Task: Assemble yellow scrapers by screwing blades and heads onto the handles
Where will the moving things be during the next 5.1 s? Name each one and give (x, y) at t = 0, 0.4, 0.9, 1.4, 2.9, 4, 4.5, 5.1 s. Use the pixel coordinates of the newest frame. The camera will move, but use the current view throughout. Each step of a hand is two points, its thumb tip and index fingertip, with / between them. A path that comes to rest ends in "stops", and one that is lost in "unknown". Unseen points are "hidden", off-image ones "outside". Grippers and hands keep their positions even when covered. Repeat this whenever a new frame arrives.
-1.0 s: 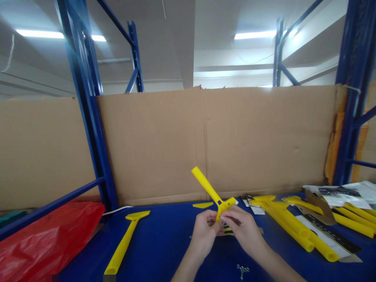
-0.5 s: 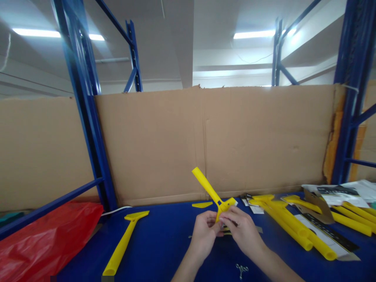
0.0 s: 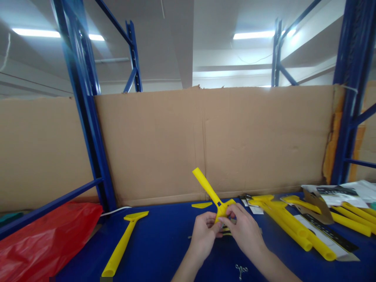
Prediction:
yellow plastic scraper: (213, 194) (210, 195) (208, 195) (190, 191) (189, 195) (188, 195) (190, 194) (191, 195)
cream and black screwdriver: (226, 233) (226, 233) (226, 233) (221, 233) (221, 219) (218, 219) stops
left hand: (230, 219)/(224, 220) (230, 218)/(223, 219) (224, 216)/(221, 215) (202, 209)/(201, 207) (199, 215)/(198, 214) stops
right hand: (223, 215)/(227, 217) (223, 213)/(226, 218) (224, 210)/(229, 221) (226, 237)/(218, 231) (225, 221)/(219, 218) (225, 217)/(221, 206) (227, 212)/(224, 201) (228, 208)/(224, 204)

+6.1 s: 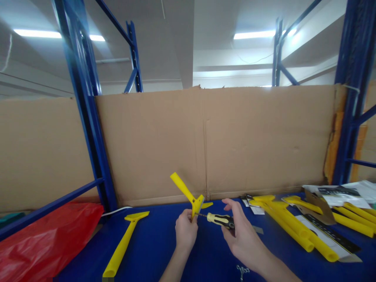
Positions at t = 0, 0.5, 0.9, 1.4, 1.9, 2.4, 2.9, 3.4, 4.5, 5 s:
yellow plastic scraper: (189, 195) (191, 194) (189, 194) (191, 194) (192, 193) (192, 193) (191, 194) (192, 193) (198, 195) (198, 194)
right hand: (225, 221)/(221, 202) (228, 214)/(224, 201) (227, 214)/(223, 202) (228, 211)/(225, 200) (230, 211)/(227, 197) (229, 208)/(226, 204) (228, 208)/(226, 206) (229, 208)/(227, 201) (228, 218)/(223, 216) (225, 217)/(222, 214)

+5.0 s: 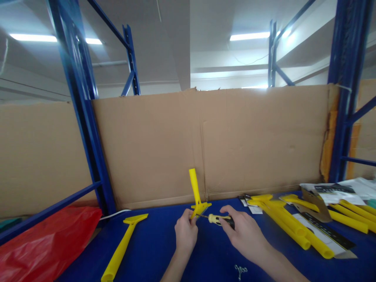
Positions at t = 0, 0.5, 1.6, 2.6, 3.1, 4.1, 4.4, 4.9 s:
yellow plastic scraper: (197, 195) (180, 190) (233, 230) (234, 229) (230, 227) (227, 234) (229, 237) (230, 239)
left hand: (193, 217)/(196, 216) (188, 209)/(187, 209) (204, 212)/(204, 210) (235, 270)/(237, 267) (209, 210)/(209, 211) (209, 210)/(213, 209) (204, 225)/(216, 210) (203, 220)/(216, 209)
right hand: (223, 217)/(220, 215) (225, 218)/(221, 216) (220, 214)/(221, 219) (223, 210)/(224, 215) (219, 217)/(220, 222) (214, 228)/(215, 232) (214, 225)/(215, 230) (215, 225)/(215, 230)

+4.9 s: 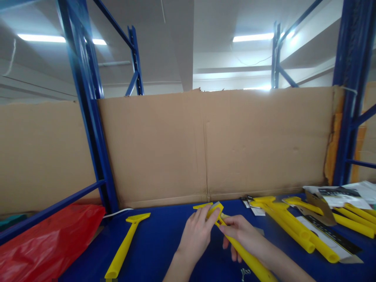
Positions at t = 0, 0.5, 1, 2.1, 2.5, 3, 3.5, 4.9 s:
yellow plastic scraper: (233, 240) (233, 240) (202, 198) (199, 198) (200, 198) (210, 202) (212, 202) (198, 201)
small metal screw: hidden hidden hidden (237, 278) (229, 247) (223, 220) (223, 220) hidden
left hand: (206, 220)/(218, 210) (202, 222)/(218, 211) (198, 212)/(201, 204) (214, 215)/(211, 213) (215, 217)/(214, 214) (223, 224)/(224, 220) (224, 226)/(225, 221) (220, 219)/(216, 214)
right hand: (218, 226)/(218, 231) (217, 221)/(218, 230) (238, 246)/(231, 245) (242, 278)/outside (223, 235)/(223, 239) (225, 218)/(223, 225) (227, 219)/(226, 225) (230, 217)/(231, 216)

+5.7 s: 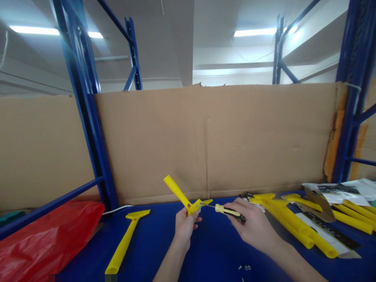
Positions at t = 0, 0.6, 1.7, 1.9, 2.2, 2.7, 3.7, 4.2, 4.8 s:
yellow plastic scraper: (183, 197) (185, 198) (188, 197) (188, 197) (186, 197) (190, 196) stops
right hand: (230, 212)/(221, 208) (228, 215)/(219, 210) (228, 212)/(221, 206) (227, 209)/(224, 203) (229, 212)/(225, 197) (230, 204)/(227, 204) (233, 202)/(232, 205) (230, 205)/(228, 203) (232, 206)/(228, 198)

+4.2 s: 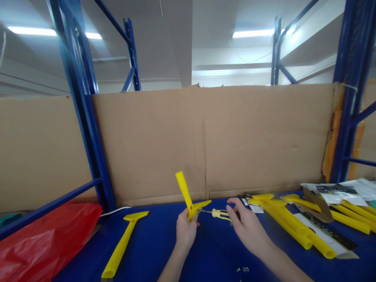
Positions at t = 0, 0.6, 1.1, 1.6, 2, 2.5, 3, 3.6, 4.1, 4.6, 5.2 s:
right hand: (229, 206)/(226, 204) (230, 207)/(226, 199) (228, 205)/(226, 205) (230, 211)/(229, 192) (229, 207)/(226, 198) (230, 211)/(227, 194) (231, 204)/(226, 203) (229, 211)/(227, 196) (230, 205)/(227, 201) (227, 212)/(227, 193) (230, 214)/(225, 199)

